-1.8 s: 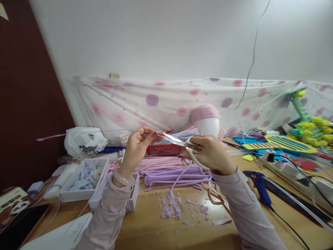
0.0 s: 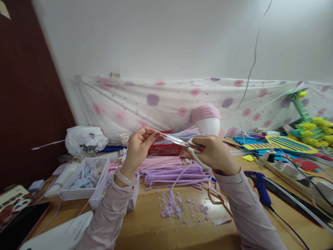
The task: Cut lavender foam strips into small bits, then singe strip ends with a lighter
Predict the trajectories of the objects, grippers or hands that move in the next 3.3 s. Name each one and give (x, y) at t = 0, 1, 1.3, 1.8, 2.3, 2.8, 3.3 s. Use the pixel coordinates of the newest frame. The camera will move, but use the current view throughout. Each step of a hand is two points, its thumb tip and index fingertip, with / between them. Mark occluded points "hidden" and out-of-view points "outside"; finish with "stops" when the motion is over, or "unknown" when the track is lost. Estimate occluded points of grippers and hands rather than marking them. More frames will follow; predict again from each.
thin trimmed lavender strip: (125, 133) (125, 132) (125, 133) (130, 128) (132, 128) stops
right hand: (186, 153)/(201, 153) (186, 151)/(202, 152) (186, 153)/(202, 152) (190, 148)/(201, 149) (187, 147)/(197, 148) stops

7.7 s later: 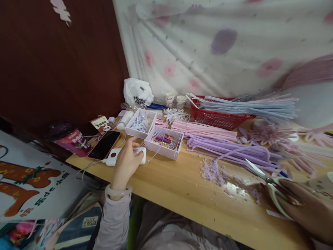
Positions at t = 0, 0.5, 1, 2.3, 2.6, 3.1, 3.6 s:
white-handled scissors: hidden hidden hidden (297, 189) (313, 196) (302, 195) (302, 195)
bundle of lavender strips: (232, 151) (232, 151) (232, 151) (234, 115) (241, 98) (270, 97) (278, 63)
left hand: (140, 152)/(137, 138) (215, 189)/(212, 164) (230, 168)/(231, 159) (265, 117)/(250, 113) (274, 90)/(265, 89) (316, 80)/(313, 76) (320, 49)/(317, 45)

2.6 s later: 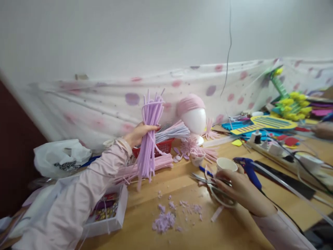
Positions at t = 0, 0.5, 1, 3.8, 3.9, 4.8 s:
bundle of lavender strips: (150, 135) (161, 132) (151, 115) (173, 131) (175, 127) (175, 131)
left hand: (160, 128)/(158, 127) (168, 121)/(167, 119) (159, 108)/(157, 108) (129, 182)/(135, 172) (128, 182)/(132, 175) (134, 166)/(141, 161)
right hand: (216, 178)/(216, 179) (177, 160)/(176, 165) (172, 142)/(173, 142) (165, 140)/(166, 138) (168, 138)/(168, 135) (168, 140)/(169, 137)

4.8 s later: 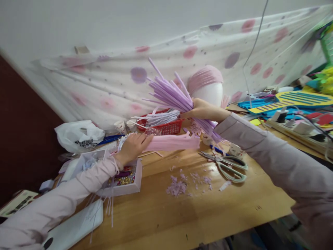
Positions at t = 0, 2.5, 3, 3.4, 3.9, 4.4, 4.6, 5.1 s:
bundle of lavender strips: (188, 108) (153, 122) (158, 119) (162, 117) (166, 114) (165, 114) stops
bundle of pink strips: (161, 143) hidden (183, 123) stops
thin wooden sticks: (149, 153) (149, 153) (149, 153) (156, 150) (145, 151) (133, 153) stops
right hand: (181, 117)/(181, 115) (153, 131)/(145, 119) unknown

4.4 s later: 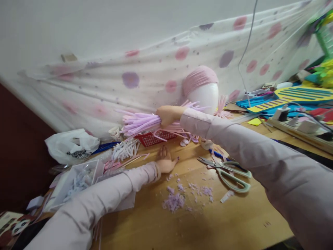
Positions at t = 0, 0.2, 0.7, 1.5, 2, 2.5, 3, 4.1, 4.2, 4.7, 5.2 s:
bundle of lavender strips: (159, 120) (159, 122) (158, 122) (160, 128) (163, 139) (165, 143) (165, 149) (167, 154) stops
pile of lavender clippings: (178, 199) (178, 199) (178, 199) (178, 199) (178, 199) (178, 199) (178, 199) (194, 200) (197, 198) (194, 201) (199, 197)
left hand: (178, 159)/(168, 150) (186, 165)/(182, 152) (181, 154)/(178, 145) (200, 188)/(203, 170) (194, 168)/(189, 154) (188, 191)/(182, 168) (172, 184)/(164, 170) (202, 191)/(195, 166) (209, 195)/(202, 168) (188, 237)/(179, 186) (204, 202)/(197, 178)
right hand: (162, 128)/(159, 123) (163, 129)/(160, 124) (162, 129)/(158, 123) (163, 135)/(159, 129) (165, 147)/(161, 141) (164, 150)/(159, 144) (161, 161)/(156, 148) (242, 201)/(227, 186) (245, 200)/(231, 187) (226, 248)/(218, 181) (201, 240)/(199, 179)

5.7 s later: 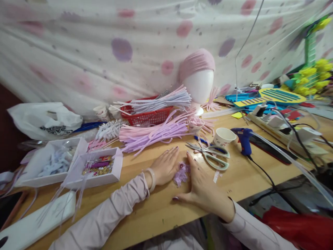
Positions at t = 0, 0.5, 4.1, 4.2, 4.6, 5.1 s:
bunch of thin trimmed lavender stems: (76, 186) (76, 186) (76, 186) (76, 186) (76, 186) (66, 178)
left hand: (181, 165)/(178, 151) (153, 168)/(156, 160) unknown
right hand: (177, 198)/(189, 153) (173, 185)/(171, 164) unknown

